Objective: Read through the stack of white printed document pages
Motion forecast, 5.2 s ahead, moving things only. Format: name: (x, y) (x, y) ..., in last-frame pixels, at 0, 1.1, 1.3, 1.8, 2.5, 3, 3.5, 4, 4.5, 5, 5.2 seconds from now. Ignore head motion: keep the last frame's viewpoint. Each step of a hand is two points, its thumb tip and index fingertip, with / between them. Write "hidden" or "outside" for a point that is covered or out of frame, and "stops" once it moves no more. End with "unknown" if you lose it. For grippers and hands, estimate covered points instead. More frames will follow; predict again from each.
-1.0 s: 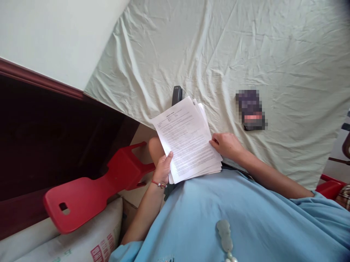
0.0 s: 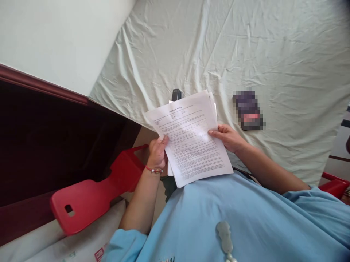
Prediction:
stack of white printed pages: (191, 138) (196, 134) (196, 137) (191, 139) (190, 138) (166, 95) (188, 115) (198, 128) (206, 140) stops
left hand: (169, 137)/(172, 133) (182, 147)/(182, 141) (184, 152)/(182, 141) (178, 137)/(176, 131) (173, 144)/(172, 126) (155, 123)/(140, 101) (172, 122)/(169, 111) (185, 126)/(185, 119) (194, 130)/(195, 127) (192, 127)/(193, 129) (189, 126)/(192, 129)
right hand: (208, 133)/(206, 132) (218, 132)/(222, 117) (213, 132)/(210, 124) (204, 131)/(201, 132) (210, 128)/(201, 122) (205, 125)/(201, 120) (214, 123)/(211, 117) (215, 130)/(210, 129) (203, 102)/(201, 104) (190, 105)/(188, 107) (186, 105)/(184, 107)

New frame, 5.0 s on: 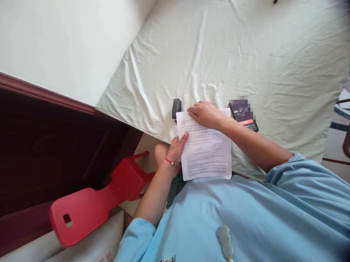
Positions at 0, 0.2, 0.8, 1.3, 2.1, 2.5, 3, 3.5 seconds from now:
stack of white printed pages: (205, 145) (205, 145) (204, 148) (201, 146) (199, 145) (198, 145) (197, 148) (197, 150)
left hand: (190, 133)/(192, 134) (188, 132)/(191, 135) (188, 136)/(189, 141) (184, 149)/(185, 152) (177, 156)/(183, 159) (178, 156)/(185, 158) (176, 159)/(183, 161) (176, 159)/(183, 161)
right hand: (188, 112)/(187, 114) (185, 113)/(183, 115) (184, 117)/(186, 122) (181, 116)/(183, 119) (182, 112)/(184, 117) (182, 113)/(184, 117) (181, 113)/(170, 114) (184, 118)/(172, 117)

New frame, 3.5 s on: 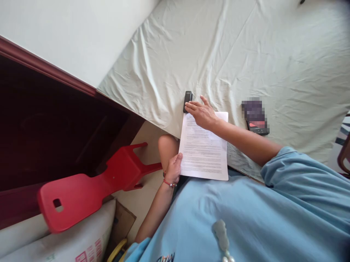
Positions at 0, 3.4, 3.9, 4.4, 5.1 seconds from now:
right hand: (195, 112)/(183, 109) (223, 126)/(218, 127) stops

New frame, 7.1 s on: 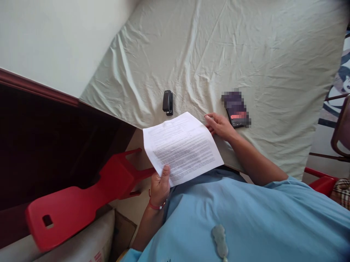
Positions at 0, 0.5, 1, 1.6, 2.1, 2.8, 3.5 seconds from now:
stack of white printed pages: (182, 147) (193, 144) (190, 142) (192, 137) (190, 136) (191, 138) (186, 140)
left hand: (166, 165)/(172, 161) (176, 164)/(181, 161) (179, 163)/(186, 165) (178, 162)/(184, 161) (178, 161)/(182, 164) (180, 164)/(183, 167) (176, 167)/(179, 169)
right hand: (203, 116)/(203, 119) (206, 121)/(204, 113) (202, 122)/(203, 122) (206, 118)/(207, 119) (206, 117)/(209, 119) (205, 120)/(209, 122) (203, 125)/(205, 123)

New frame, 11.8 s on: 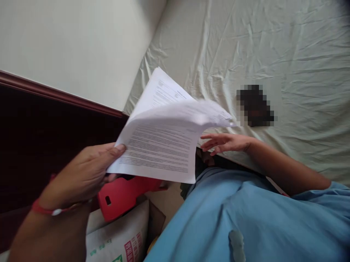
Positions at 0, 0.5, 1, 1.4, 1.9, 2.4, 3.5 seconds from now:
stack of white printed pages: (162, 131) (197, 133) (204, 134) (201, 137) (201, 137) (201, 138) (204, 141)
left hand: (138, 148)/(129, 165) (174, 160)/(179, 167) (186, 155)/(189, 156) (185, 141)/(183, 134) unknown
right hand: (217, 149)/(202, 140) (214, 124)/(211, 127) (217, 122)/(212, 125) (215, 126)/(211, 131) (214, 128)/(211, 130) (213, 124)/(210, 128) (220, 128)/(212, 128)

